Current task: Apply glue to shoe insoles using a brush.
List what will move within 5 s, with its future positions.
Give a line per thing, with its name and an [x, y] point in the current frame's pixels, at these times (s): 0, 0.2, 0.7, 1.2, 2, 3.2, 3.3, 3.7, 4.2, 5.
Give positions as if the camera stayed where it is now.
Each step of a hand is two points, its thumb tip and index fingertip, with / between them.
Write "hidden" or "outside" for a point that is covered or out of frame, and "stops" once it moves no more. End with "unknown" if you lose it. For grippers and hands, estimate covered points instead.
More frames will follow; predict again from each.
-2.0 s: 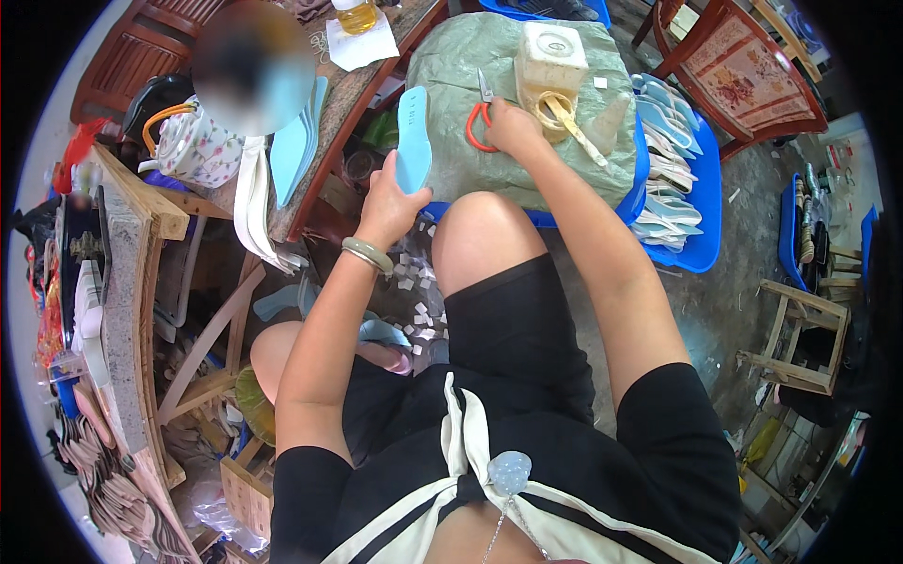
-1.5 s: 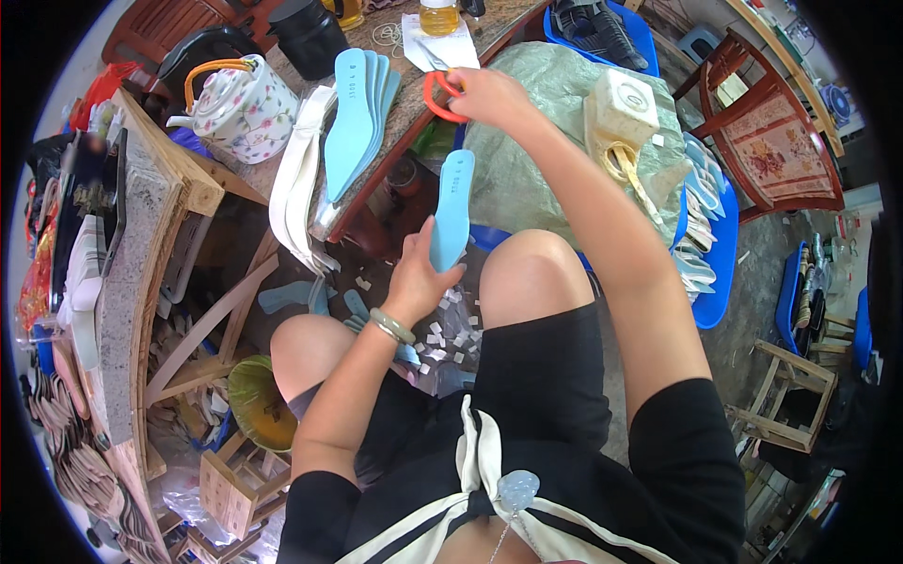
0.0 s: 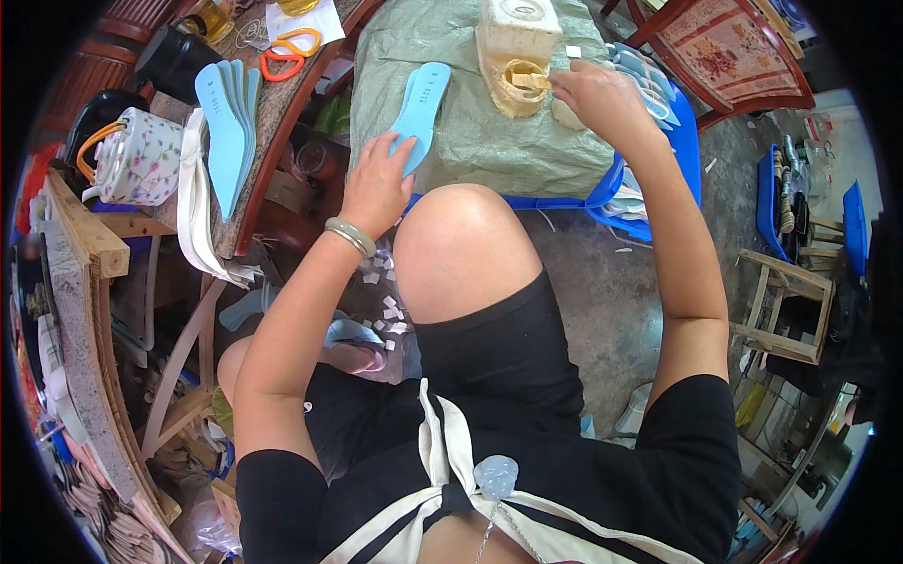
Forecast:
glue brush: [536, 82] [544, 87] [544, 82] [536, 79] [538, 97] [509, 112] [527, 102] [536, 110] [448, 199] [349, 149]
light blue insole with white and grey underside: [420, 116] [428, 119] [423, 116] [411, 107] [407, 122] [413, 142] [417, 145] [449, 176] [400, 202] [306, 250]
light blue insole with white and grey underside: [408, 113] [413, 112] [415, 115] [412, 136] stops
left hand: [411, 182]/[409, 134] [422, 179]/[409, 133] [413, 174]/[408, 139] [389, 159]/[397, 129] [382, 151]/[389, 142] [381, 206]/[389, 180] [383, 213]/[389, 184] [408, 230]/[413, 202] [366, 274]/[359, 267] [297, 331]/[311, 321]
right hand: [558, 88]/[560, 81] [570, 106]/[571, 94] [567, 91]/[564, 84] [556, 81]/[555, 77] [563, 127]/[563, 117] [543, 160]/[544, 139] [560, 150]/[563, 133] [577, 149]/[576, 130] [501, 244]/[500, 218] [423, 165]/[410, 143]

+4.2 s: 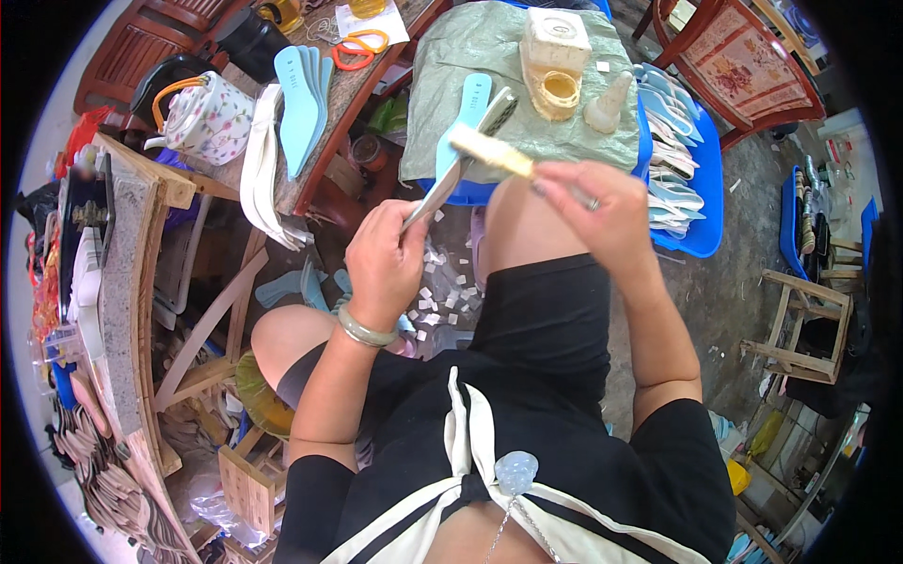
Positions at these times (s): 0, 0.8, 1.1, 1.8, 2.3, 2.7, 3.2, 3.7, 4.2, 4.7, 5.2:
glue brush: [501, 155] [425, 114] [395, 206] [554, 101] [567, 90] [569, 127] [479, 191] [492, 142] [422, 232] [492, 141] [475, 207]
light blue insole with white and grey underside: [460, 162] [371, 202] [366, 210] [431, 225] [401, 199] [419, 174] [414, 198] [428, 223] [437, 211] [430, 219] [427, 162]
left hand: [425, 220]/[420, 213] [348, 280]/[362, 271] [349, 276]/[367, 261] [414, 284]/[410, 265] [380, 258]/[385, 263] [398, 231]/[406, 232] [387, 247]/[397, 246] [393, 269]/[402, 269] [411, 264]/[410, 260] [399, 268]/[402, 267] [399, 210]/[408, 206]
right hand: [541, 193]/[541, 171] [481, 132]/[472, 115] [441, 222]/[432, 208] [576, 117]/[579, 110] [581, 93]/[585, 91] [589, 136]/[592, 132] [516, 214]/[512, 199] [533, 150]/[530, 138] [469, 237]/[461, 225] [527, 159]/[525, 145] [521, 224]/[513, 211]

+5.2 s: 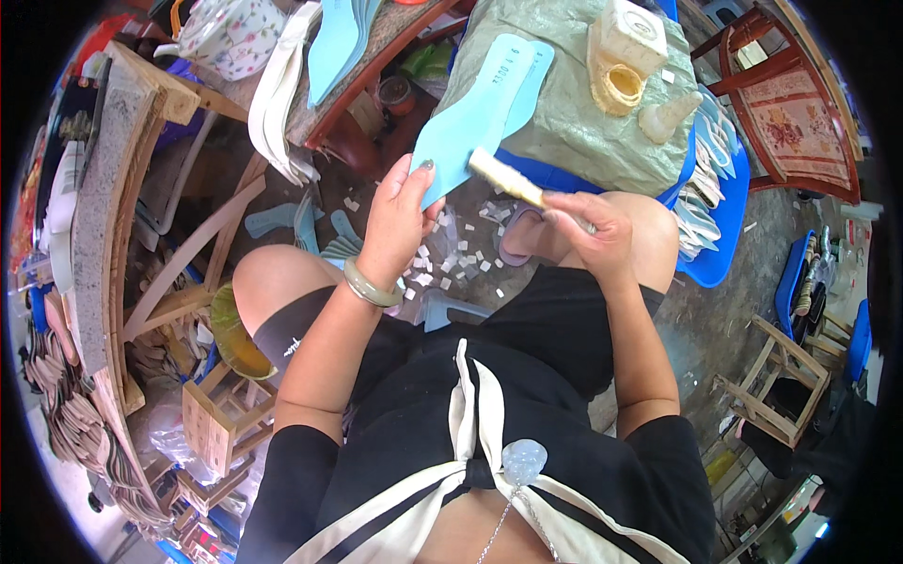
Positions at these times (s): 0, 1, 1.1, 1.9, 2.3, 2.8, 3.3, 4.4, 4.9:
glue brush: [514, 182] [645, 107] [648, 106] [628, 114] [487, 204] [529, 119] [450, 184] [508, 171] [477, 162]
light blue insole with white and grey underside: [471, 120] [533, 18] stops
light blue insole with white and grey underside: [531, 87] [531, 87] [531, 87] [487, 123] [438, 147] [420, 181] [437, 182] [431, 163] [441, 182]
left hand: [431, 166]/[440, 164] [504, 115]/[482, 74] [504, 135]/[484, 92] [454, 177]/[458, 162] [405, 203]/[411, 186] [384, 240]/[391, 221] [401, 232]/[408, 214] [396, 219]/[402, 202] [405, 231]/[411, 211]
right hand: [557, 214]/[553, 198] [664, 142]/[661, 134] [671, 130]/[668, 123] [636, 143]/[641, 142] [534, 236]/[530, 220] [563, 151]/[562, 135] [499, 214]/[494, 196] [545, 206]/[540, 189] [523, 186]/[520, 170]

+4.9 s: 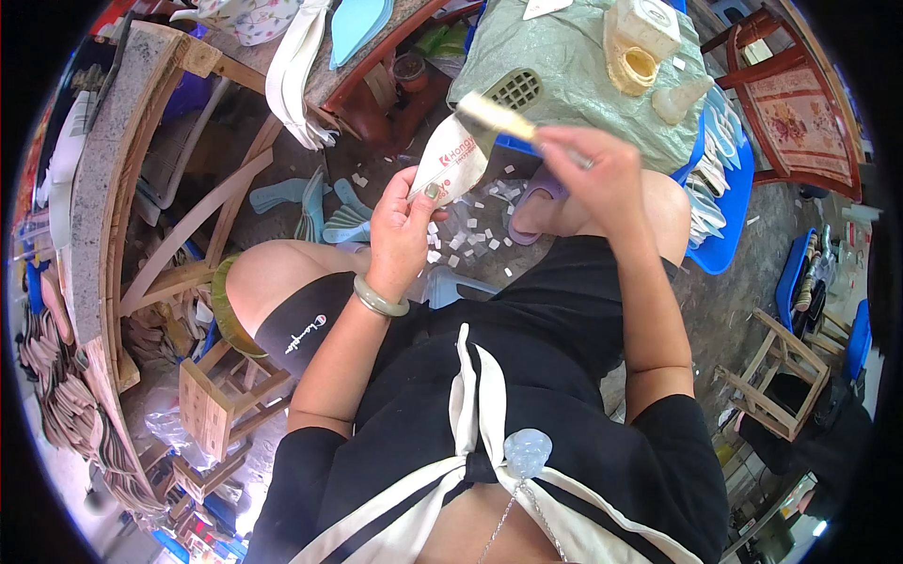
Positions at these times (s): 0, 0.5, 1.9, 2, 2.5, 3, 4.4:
glue brush: [505, 121] [596, 90] [508, 149] [522, 125] [546, 81] [467, 153] [555, 124]
light blue insole with white and grey underside: [467, 141] [422, 153] [443, 111] [441, 122] [465, 159] [473, 155] [467, 61]
left hand: [429, 189]/[434, 170] [413, 195]/[378, 146] [411, 168]/[422, 169] [407, 176]/[417, 175] [418, 200]/[427, 193] [435, 197]/[442, 197] [451, 109]/[449, 90]
right hand: [550, 147]/[547, 131] [624, 120]/[623, 110] [552, 182]/[550, 163] [562, 159]/[560, 141] [598, 97]/[591, 82] [521, 167]/[510, 153] [603, 156]/[584, 143]

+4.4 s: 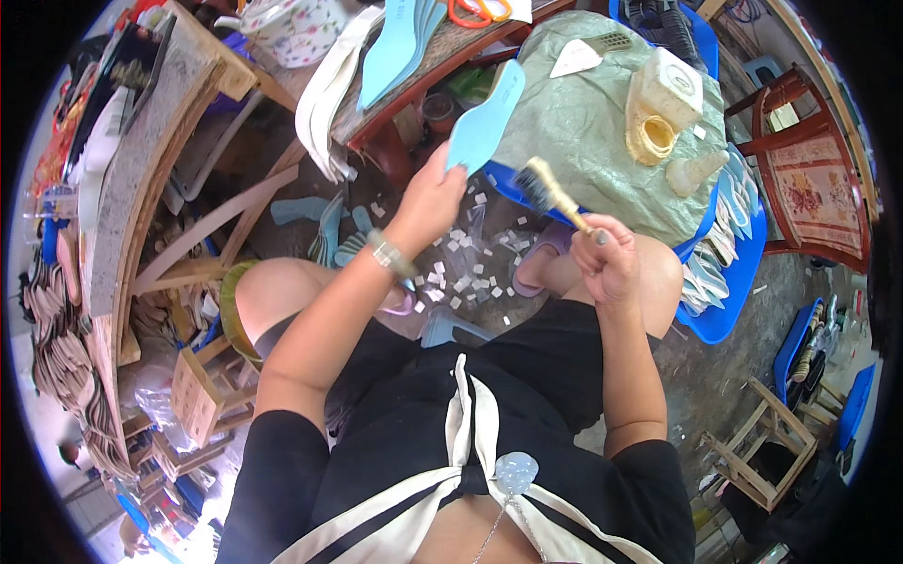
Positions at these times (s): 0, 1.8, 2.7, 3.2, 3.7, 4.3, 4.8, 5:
glue brush: [557, 197] hidden [668, 138] [665, 141] [589, 189] [609, 160] [563, 164] [538, 187]
light blue insole with white and grey underside: [485, 121] [470, 132] [539, 179] [527, 174] [524, 170] [520, 166] [533, 176] [536, 175]
left hand: [463, 169]/[465, 147] [445, 161]/[456, 155] [513, 205]/[520, 203] [494, 205]/[499, 192] [489, 197]/[495, 188] [480, 192]/[488, 185] [496, 198]/[498, 195] [497, 202]/[497, 200]
right hand: [599, 234]/[582, 219] [669, 190]/[664, 168] [685, 151]/[686, 147] [682, 151]/[683, 146] [619, 224]/[616, 210] [626, 181]/[627, 174] [591, 188]/[592, 179] [566, 211]/[567, 200]

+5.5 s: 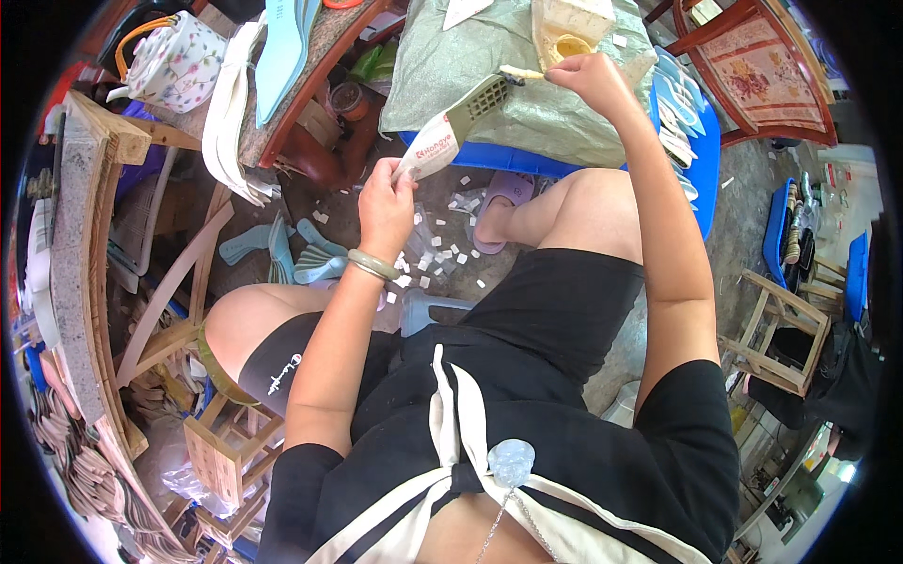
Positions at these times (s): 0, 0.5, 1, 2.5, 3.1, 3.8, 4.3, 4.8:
glue brush: [526, 73] [522, 64] [451, 139] [582, 52] [490, 155] [405, 170] [440, 139] [377, 231]
light blue insole with white and grey underside: [449, 130] [437, 117] [437, 113] [390, 137] [369, 163] [311, 233] [337, 252] [367, 244]
left hand: [407, 174]/[405, 170] [400, 167]/[402, 156] [401, 168]/[404, 158] [376, 201]/[384, 208] [355, 226]/[366, 227] [301, 300]/[315, 295] [308, 314]/[323, 307] [339, 299]/[349, 301]
right hand: [552, 74]/[555, 71] [546, 76]/[545, 71] [493, 151]/[482, 142] [603, 57]/[603, 55] [537, 181]/[531, 164] [469, 189]/[453, 174] [492, 154]/[484, 140] [433, 224]/[414, 218]

